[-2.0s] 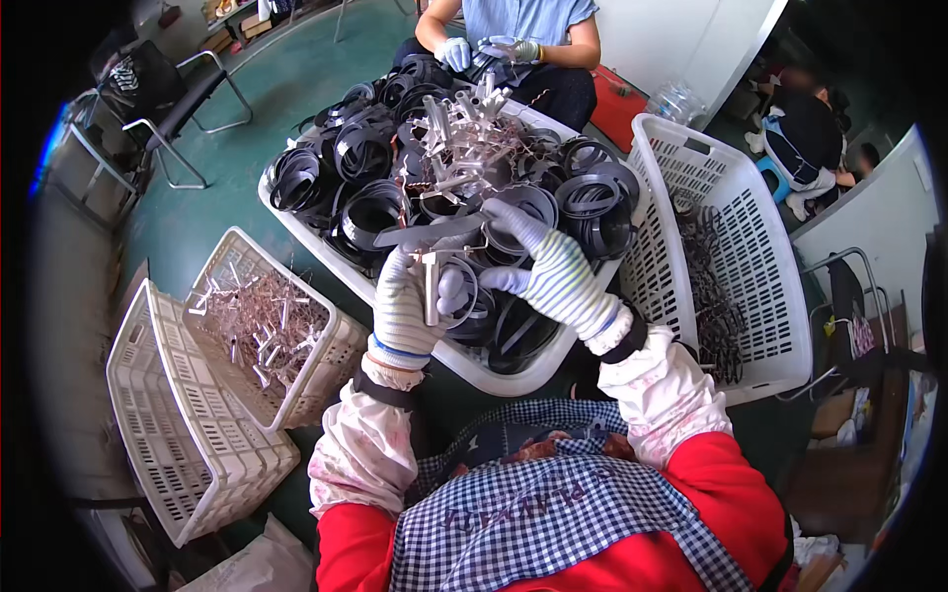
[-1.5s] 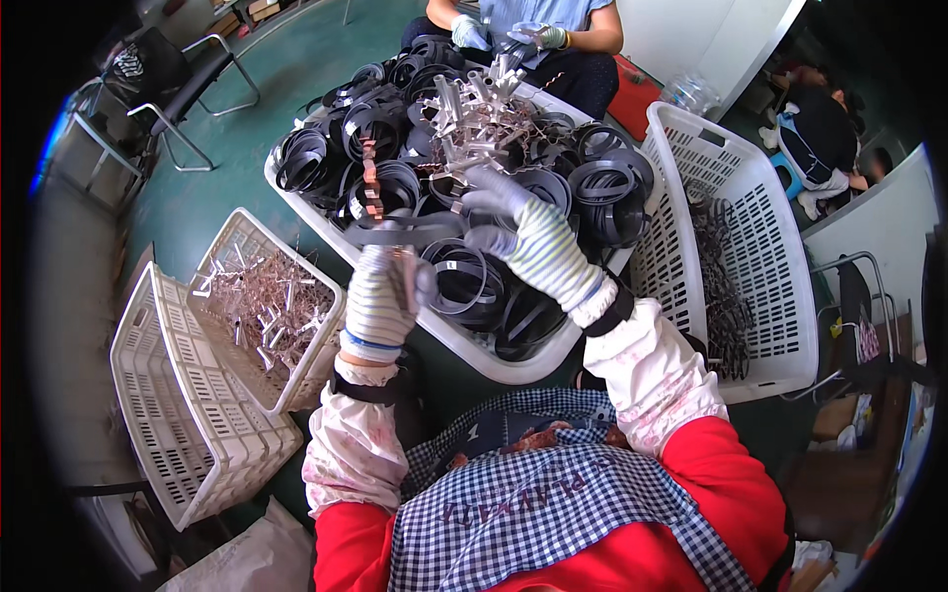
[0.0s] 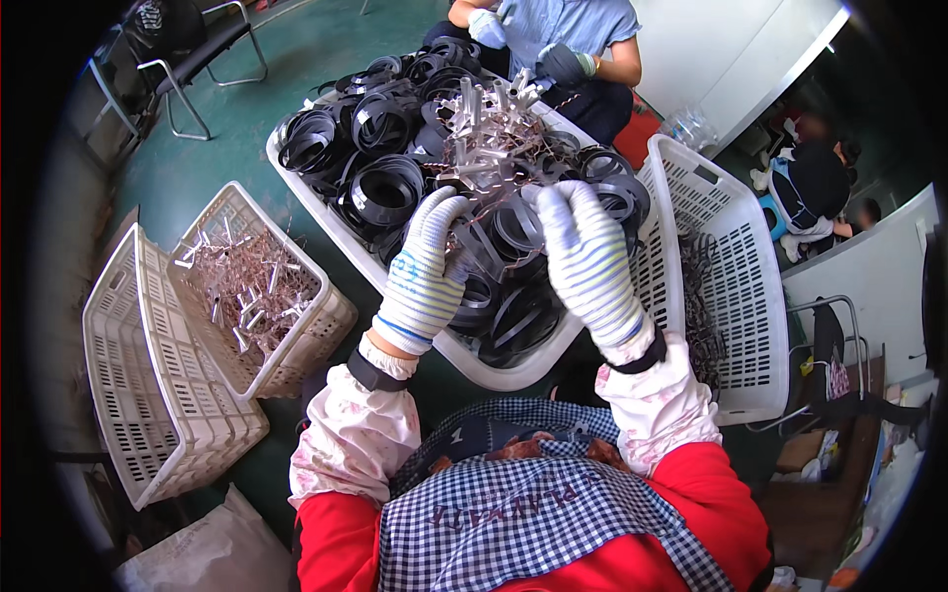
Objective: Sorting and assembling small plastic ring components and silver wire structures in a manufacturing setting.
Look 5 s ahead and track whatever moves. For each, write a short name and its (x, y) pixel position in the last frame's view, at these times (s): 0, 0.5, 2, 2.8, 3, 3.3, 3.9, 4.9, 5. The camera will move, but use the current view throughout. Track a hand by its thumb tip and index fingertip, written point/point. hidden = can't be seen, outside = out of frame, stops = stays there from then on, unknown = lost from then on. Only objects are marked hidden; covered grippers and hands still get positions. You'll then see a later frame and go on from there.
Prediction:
silver wire rack with black rings: (477, 241) (479, 234) (407, 207) (479, 229) (480, 228) (470, 208) (477, 208) (615, 238) (680, 256)
black plastic ring: (501, 228) (492, 209) (411, 197) (487, 225) (486, 223) (468, 215) (473, 216) (634, 234) (682, 259)
black plastic ring: hidden hidden (510, 218) (518, 193) (513, 196) (482, 173) (488, 185) (655, 221) (704, 246)
left hand: (461, 248)/(460, 199) (464, 239)/(438, 181) (399, 221)/(374, 183) (460, 251)/(455, 193) (463, 252)/(447, 187) (452, 230)/(423, 177) (455, 227)/(432, 183) (486, 259)/(459, 191) (483, 254)/(457, 189)
right hand: (540, 198)/(542, 201) (587, 202)/(547, 175) (515, 226)/(511, 224) (530, 216)/(521, 219) (521, 214)/(509, 213) (544, 222)/(532, 208) (509, 257)/(508, 232) (680, 248)/(666, 243) (739, 272)/(730, 265)

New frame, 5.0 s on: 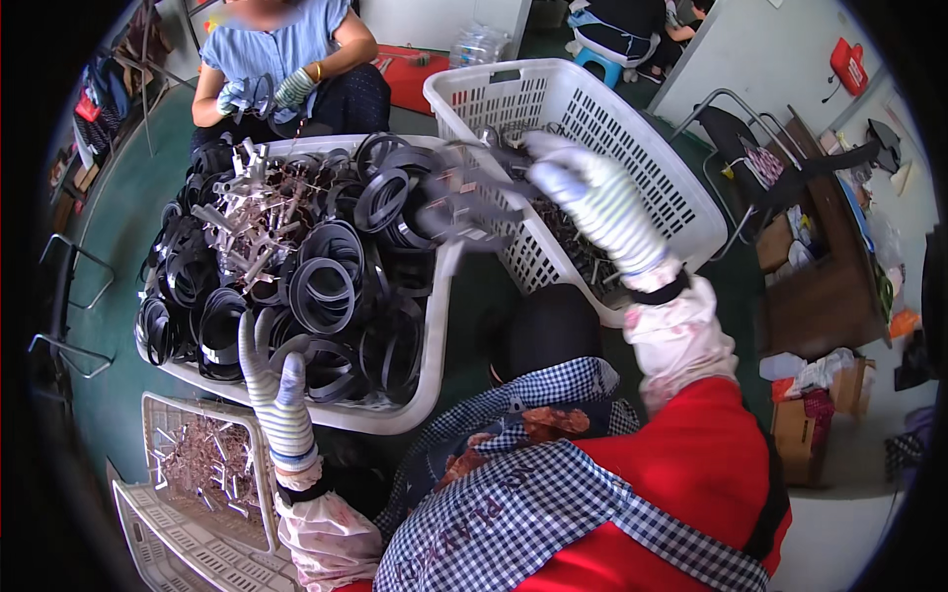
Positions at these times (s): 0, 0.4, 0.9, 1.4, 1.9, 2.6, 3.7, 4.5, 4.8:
silver wire rack with black rings: (471, 200) (622, 218) (606, 248) hidden hidden hidden hidden hidden hidden
silver three-pronged wire rack: hidden hidden hidden hidden (235, 134) (225, 368) (268, 356) (278, 367) (271, 351)
black plastic ring: (471, 204) (626, 216) hidden hidden hidden hidden hidden hidden hidden
black plastic ring: (486, 173) (639, 209) hidden hidden hidden hidden hidden hidden hidden
black plastic ring: hidden hidden hidden hidden hidden (319, 288) (342, 229) (260, 337) (248, 318)
left hand: (290, 355)/(244, 313) (278, 341)/(246, 314) (243, 358)/(223, 333) (269, 332)/(252, 311) (262, 320)/(250, 302) (195, 397)/(180, 338) (322, 360)/(230, 311) (242, 344)/(249, 318) (241, 374)/(238, 307)
right hand: (541, 170)/(533, 165) (665, 209)/(665, 209) (624, 241)/(628, 249) (451, 175)/(446, 156) (236, 110)/(254, 95) (321, 308)/(320, 292) (316, 207)/(304, 228) (318, 384)/(258, 304) (299, 343)/(272, 279)

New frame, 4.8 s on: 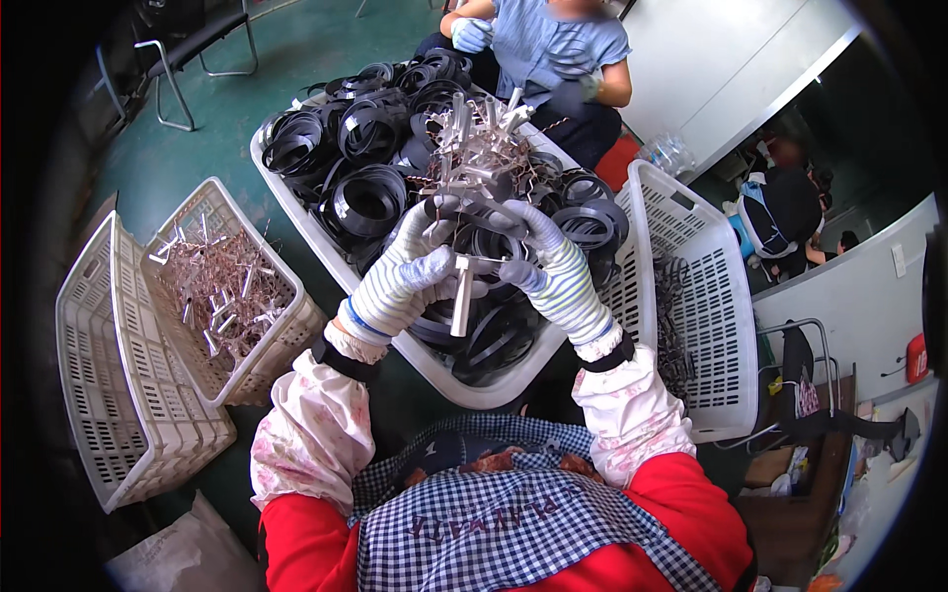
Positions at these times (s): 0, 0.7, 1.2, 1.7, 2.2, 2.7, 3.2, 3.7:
silver three-pronged wire rack: (468, 258) (438, 244) (431, 250) (387, 225) (402, 228) (460, 248) stops
black plastic ring: (474, 216) (435, 237) (434, 239) (383, 213) (402, 226) (445, 255) (450, 258) (456, 261)
black plastic ring: hidden hidden hidden hidden (505, 229) (509, 203) (505, 202) (511, 236)
left hand: (449, 251)/(464, 200) (410, 221)/(451, 218) (416, 227)/(451, 222) (368, 206)/(373, 194) (387, 211)/(381, 192) (433, 258)/(434, 193) (437, 258)/(448, 200) (455, 255)/(445, 193)
right hand: (504, 274)/(505, 208) (482, 273)/(504, 198) (467, 266)/(478, 229) (486, 270)/(490, 250) (505, 218)/(515, 212) (552, 195)/(559, 193) (546, 199)/(555, 196) (495, 266)/(505, 259)

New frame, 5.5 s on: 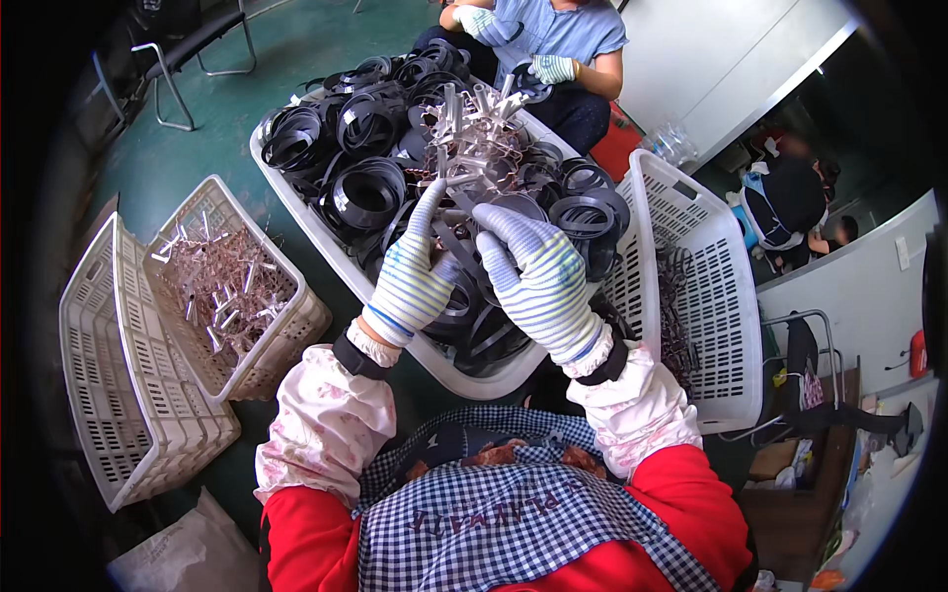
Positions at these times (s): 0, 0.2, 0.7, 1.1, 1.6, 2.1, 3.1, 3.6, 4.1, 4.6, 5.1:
silver three-pronged wire rack: (462, 243) (457, 236) (438, 227) (433, 227) (471, 240) (468, 243) (695, 288) hidden hidden hidden hidden
silver three-pronged wire rack: hidden hidden hidden hidden hidden hidden hidden hidden hidden (494, 89) (434, 206)
black plastic ring: (456, 252) (446, 244) (430, 241) (426, 241) (451, 257) (454, 260) (683, 306) hidden hidden hidden hidden
black plastic ring: (483, 237) (476, 206) (443, 206) (439, 209) (473, 237) (475, 236) (695, 293) hidden hidden hidden hidden
black plastic ring: hidden hidden hidden (512, 221) (517, 221) (505, 208) (709, 276) hidden hidden hidden hidden
left hand: (457, 251)/(438, 180) (446, 233)/(422, 185) (424, 214)/(439, 216) (422, 220)/(418, 195) (448, 253)/(436, 190) (455, 254)/(436, 192) (456, 259)/(441, 195) (451, 249)/(434, 200) (438, 224)/(423, 186) (435, 220)/(422, 180) (403, 228)/(407, 166)
right hand: (487, 239)/(485, 208) (526, 224)/(538, 179) (520, 232)/(528, 207) (519, 243)/(530, 224) (548, 196)/(547, 175) (507, 216)/(517, 186) (735, 298)/(734, 298) (716, 377)/(722, 384) (642, 218)/(643, 205) (491, 71)/(507, 72) (495, 218)/(475, 223)

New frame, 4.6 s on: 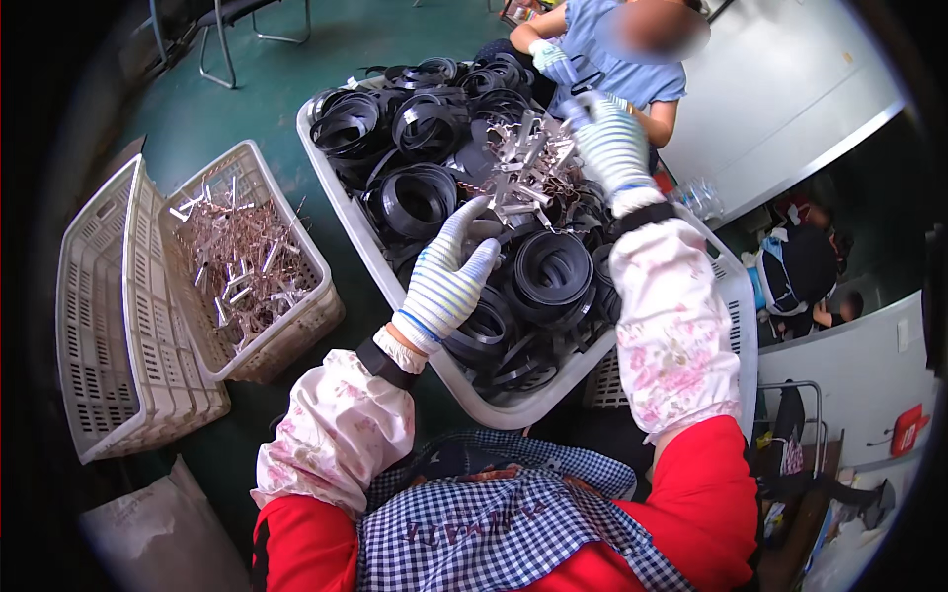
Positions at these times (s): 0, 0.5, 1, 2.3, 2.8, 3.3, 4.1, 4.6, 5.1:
silver three-pronged wire rack: (563, 121) (498, 233) (443, 228) (511, 278) (531, 278) (506, 268) (486, 257) (485, 259) (507, 272)
black plastic ring: hidden hidden (476, 305) (539, 254) (551, 247) (514, 257) (496, 252) (485, 253) (500, 276)
black plastic ring: hidden hidden hidden hidden hidden hidden (636, 264) (613, 266) (593, 252)
left hand: (490, 245)/(482, 200) (470, 252)/(475, 185) (430, 226)/(405, 168) (515, 255)/(509, 223) (519, 261)/(524, 219) (477, 231)/(506, 230) (459, 227)/(508, 233) (463, 221)/(495, 218) (487, 236)/(503, 230)
right hand: (565, 104)/(577, 106) (554, 256)/(531, 256) (497, 293)/(504, 280) (555, 305)/(566, 230) (546, 306)/(564, 244) (539, 298)/(559, 245) (525, 285)/(541, 254) (628, 263)/(647, 260) (627, 243)/(628, 246)

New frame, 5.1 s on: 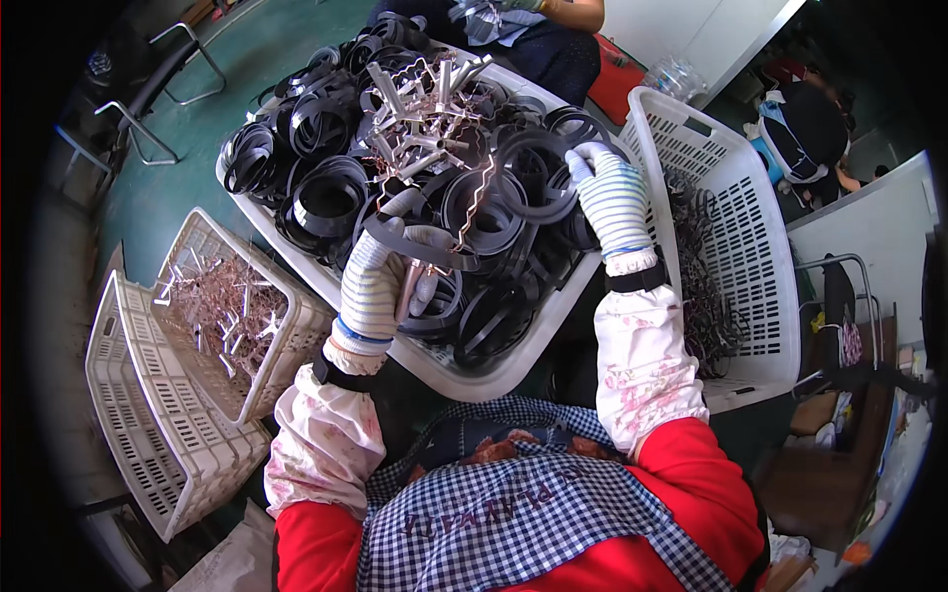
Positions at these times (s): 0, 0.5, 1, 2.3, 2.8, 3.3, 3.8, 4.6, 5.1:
silver three-pronged wire rack: (424, 240) (437, 252) (414, 243) (387, 229) (457, 249) (463, 261) (462, 262) (416, 231) (430, 235)
black plastic ring: (418, 247) (427, 270) (403, 255) (383, 236) (440, 277) (455, 278) (455, 279) (400, 260) (419, 260)
black plastic ring: (533, 176) (511, 181) (486, 203) (566, 174) (525, 202) (484, 239) (478, 251) (413, 230) (436, 230)
left hand: (378, 215)/(410, 195) (411, 237)/(397, 196) (378, 231)/(374, 194) (363, 223)/(343, 186) (435, 277)/(437, 213) (453, 274)/(451, 206) (450, 266)/(440, 201) (392, 243)/(364, 187) (406, 248)/(384, 182)
right hand: (572, 152)/(579, 155) (549, 146)/(560, 131) (525, 163)/(532, 156) (588, 144)/(582, 128) (508, 186)/(482, 184) (488, 220)/(484, 204) (486, 233)/(485, 224) (482, 190)/(486, 181) (490, 175)/(497, 162)

